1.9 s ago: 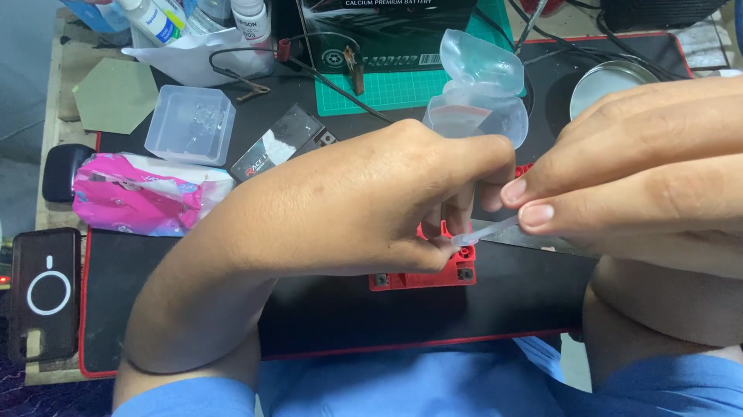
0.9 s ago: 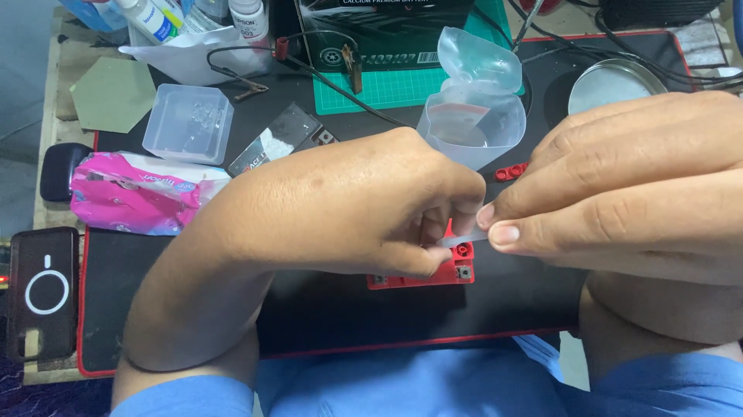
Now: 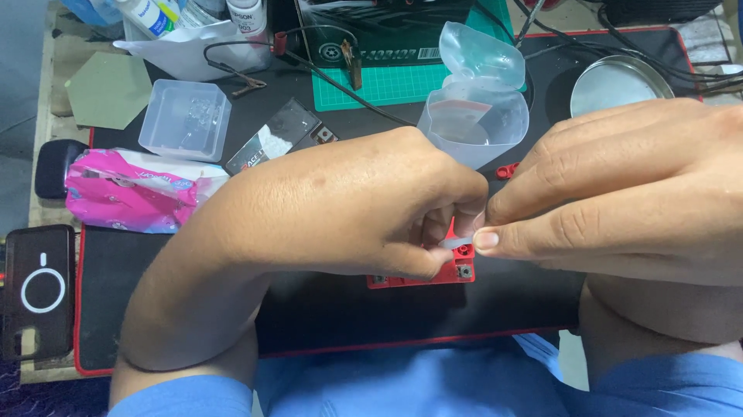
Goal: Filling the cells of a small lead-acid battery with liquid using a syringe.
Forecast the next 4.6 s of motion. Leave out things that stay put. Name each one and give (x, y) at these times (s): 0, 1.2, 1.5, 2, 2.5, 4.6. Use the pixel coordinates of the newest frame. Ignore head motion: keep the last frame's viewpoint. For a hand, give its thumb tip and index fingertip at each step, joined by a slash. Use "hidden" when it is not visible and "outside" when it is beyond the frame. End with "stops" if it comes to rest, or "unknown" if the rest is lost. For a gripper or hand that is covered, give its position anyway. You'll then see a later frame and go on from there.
thin clear plastic syringe: (454, 243) (448, 248) (447, 248) (445, 248) (445, 252) (493, 68)
left hand: (444, 263)/(448, 248) (445, 266)/(439, 249) (447, 265)/(438, 248) (433, 257)/(434, 244) (427, 253)/(441, 250) (488, 82)/(485, 39)
right hand: (490, 260)/(479, 247) (495, 271)/(471, 255) (496, 270)/(468, 255) (495, 268)/(455, 257) (487, 268)/(446, 262) unknown

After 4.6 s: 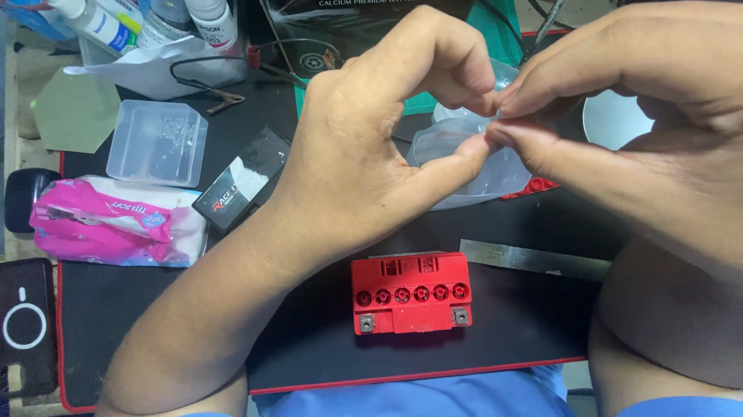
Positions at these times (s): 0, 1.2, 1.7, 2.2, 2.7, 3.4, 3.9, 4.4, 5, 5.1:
thin clear plastic syringe: (489, 125) (480, 110) (484, 108) (478, 114) (488, 118) (497, 112) (496, 116) (490, 125) (484, 131) (486, 131)
left hand: (482, 137)/(477, 94) (481, 120)/(448, 111) (476, 121)/(448, 110) (480, 125)/(451, 114) (489, 133)/(459, 118) (494, 124)/(465, 119) (494, 132)/(463, 119) (492, 136)/(470, 114) (471, 91)/(486, 98) (469, 89)/(485, 101)

